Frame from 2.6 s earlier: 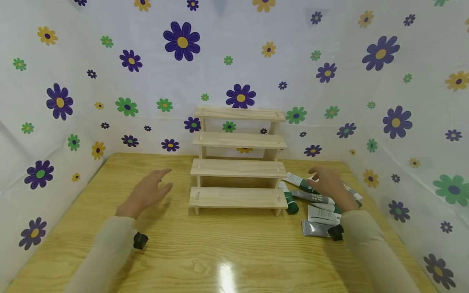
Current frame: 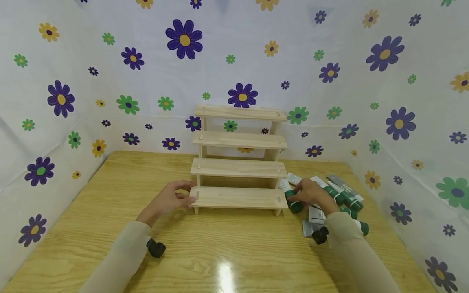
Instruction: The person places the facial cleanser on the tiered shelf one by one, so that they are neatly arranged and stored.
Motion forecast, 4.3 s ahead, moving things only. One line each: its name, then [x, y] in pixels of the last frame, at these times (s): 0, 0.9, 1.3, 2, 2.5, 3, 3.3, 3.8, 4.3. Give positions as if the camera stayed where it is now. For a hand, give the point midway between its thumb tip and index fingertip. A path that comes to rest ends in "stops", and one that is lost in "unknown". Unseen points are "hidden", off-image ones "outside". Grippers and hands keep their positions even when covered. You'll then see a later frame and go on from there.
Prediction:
white and green cleanser tube: [290, 196] [298, 177] [301, 164] [295, 152] [296, 145] [292, 140] [289, 139] [284, 134] [275, 130]
right hand: [291, 195] [301, 180] [303, 168] [299, 156] [298, 149] [294, 145] [292, 144] [286, 139] [278, 136]

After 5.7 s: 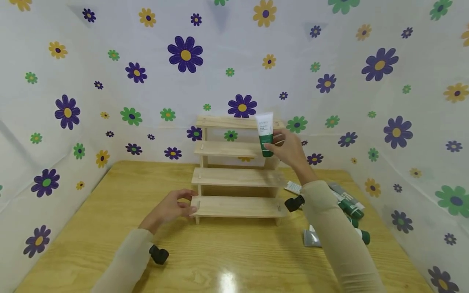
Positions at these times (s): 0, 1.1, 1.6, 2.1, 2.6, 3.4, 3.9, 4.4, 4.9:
white and green cleanser tube: [265, 135] [249, 113] [240, 109] [235, 105] [228, 105] [223, 105] [222, 105] stops
right hand: [269, 140] [251, 119] [243, 115] [238, 111] [231, 111] [227, 110] stops

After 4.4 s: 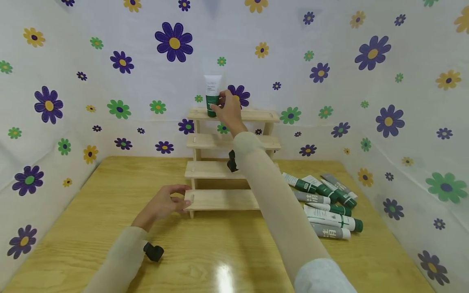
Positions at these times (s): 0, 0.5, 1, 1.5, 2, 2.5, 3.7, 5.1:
right hand: [217, 102] [215, 101] [214, 102] [224, 102] [238, 101] [251, 113] [292, 158] [308, 193]

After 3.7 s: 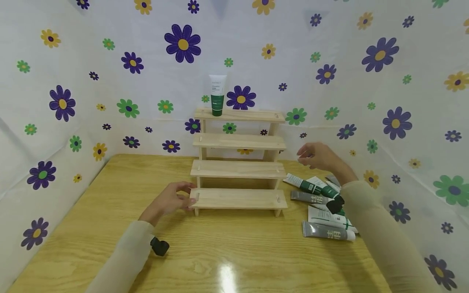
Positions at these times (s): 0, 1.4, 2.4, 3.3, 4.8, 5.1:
gray cleanser tube with white cap: [311, 198] [311, 198] [308, 199] [305, 186] [296, 152] [292, 148]
right hand: [297, 158] [313, 194] [308, 198] [305, 186] [300, 151] [296, 147]

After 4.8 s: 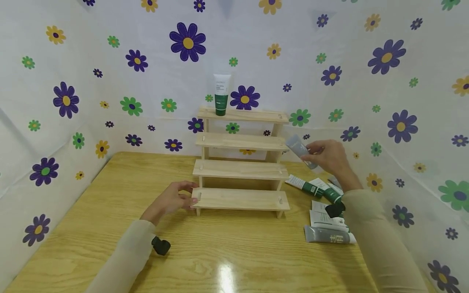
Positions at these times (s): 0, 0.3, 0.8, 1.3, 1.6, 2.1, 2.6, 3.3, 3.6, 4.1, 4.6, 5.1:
gray cleanser tube with white cap: [304, 154] [300, 150] [296, 143] [291, 132] [286, 126] [282, 122] [275, 117] [264, 109] [261, 102] [257, 96] [254, 94] [250, 93]
right hand: [304, 153] [299, 149] [297, 142] [293, 133] [288, 128] [284, 123] [277, 118] [266, 110] [263, 103] [259, 98] [256, 96] [252, 96]

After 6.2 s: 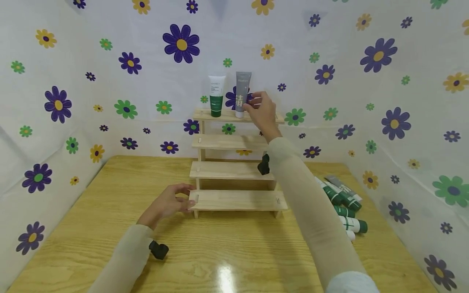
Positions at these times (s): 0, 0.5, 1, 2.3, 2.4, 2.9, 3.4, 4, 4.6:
right hand: [250, 101] [268, 108] [282, 121] [296, 162] [296, 165] [300, 178] [301, 184] stops

